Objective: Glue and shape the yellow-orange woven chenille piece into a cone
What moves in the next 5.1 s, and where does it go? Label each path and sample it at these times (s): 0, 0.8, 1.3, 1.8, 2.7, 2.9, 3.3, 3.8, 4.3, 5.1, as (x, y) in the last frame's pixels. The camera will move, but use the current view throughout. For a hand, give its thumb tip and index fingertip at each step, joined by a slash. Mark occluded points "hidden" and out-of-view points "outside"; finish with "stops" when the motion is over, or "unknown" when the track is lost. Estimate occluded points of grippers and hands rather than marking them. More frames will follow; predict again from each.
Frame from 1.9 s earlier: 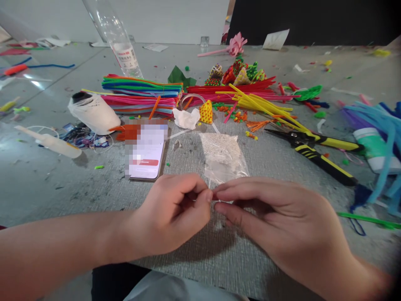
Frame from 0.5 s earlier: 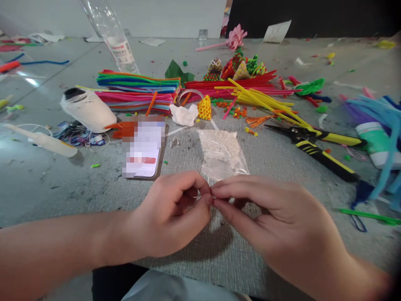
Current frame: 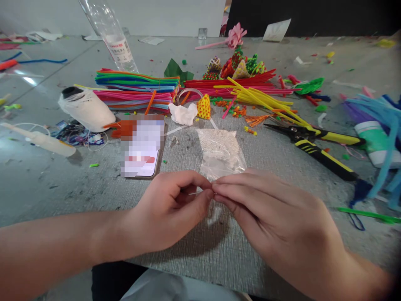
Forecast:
thin translucent white string: (212, 191) (212, 191) (216, 192) (214, 194) (207, 185) (208, 183) (209, 191) stops
left hand: (214, 197)/(214, 199) (214, 191)/(211, 198) (217, 195)/(211, 199) (231, 198)/(214, 211) (202, 179)/(193, 197) (202, 186)/(191, 204) (205, 194)/(198, 211) (207, 194)/(202, 208) (207, 195)/(203, 210) (207, 194)/(198, 208)
right hand: (232, 196)/(212, 192) (224, 192)/(217, 197) (225, 191)/(223, 199) (226, 200)/(221, 207) (234, 174)/(226, 166) (229, 181)/(222, 169) (218, 189)/(213, 180) (216, 189)/(212, 185) (212, 192)/(205, 188) (212, 193)/(205, 192)

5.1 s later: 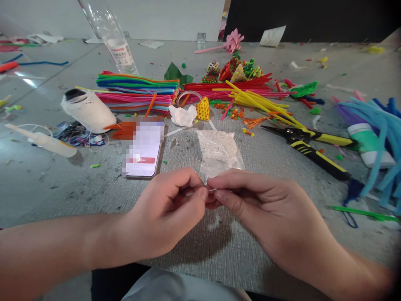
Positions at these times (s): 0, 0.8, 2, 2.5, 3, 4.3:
thin translucent white string: (211, 191) (209, 190) (217, 189) (288, 172) (274, 176) (210, 201)
left hand: (206, 193)/(198, 206) (209, 196)/(198, 209) (226, 190)/(210, 203) (224, 206)/(209, 218) (223, 203)/(212, 215) (207, 185)/(221, 175)
right hand: (212, 192)/(204, 190) (213, 195)/(204, 194) (232, 214)/(223, 219) unknown

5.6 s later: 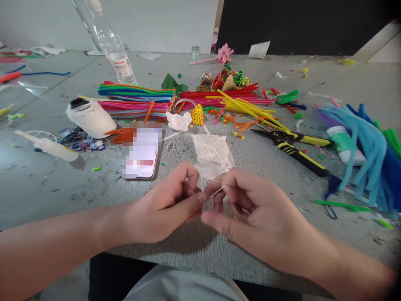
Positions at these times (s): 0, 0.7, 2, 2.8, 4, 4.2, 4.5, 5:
thin translucent white string: (215, 192) (217, 184) (226, 208) (199, 182) (213, 189) (206, 187) (210, 189) (210, 193)
left hand: (206, 194)/(192, 197) (204, 198)/(211, 205) (220, 200)/(226, 211) (201, 174)/(198, 192) (216, 188)/(206, 205) (215, 188)/(207, 205) (216, 191)/(206, 204) (219, 194)/(206, 201)
right hand: (207, 207)/(232, 207) (211, 196)/(229, 201) (229, 246)/(227, 215) (229, 183)/(224, 175) (218, 186)/(219, 198) (216, 187)/(219, 201) (219, 184)/(222, 198) (219, 193)/(221, 205)

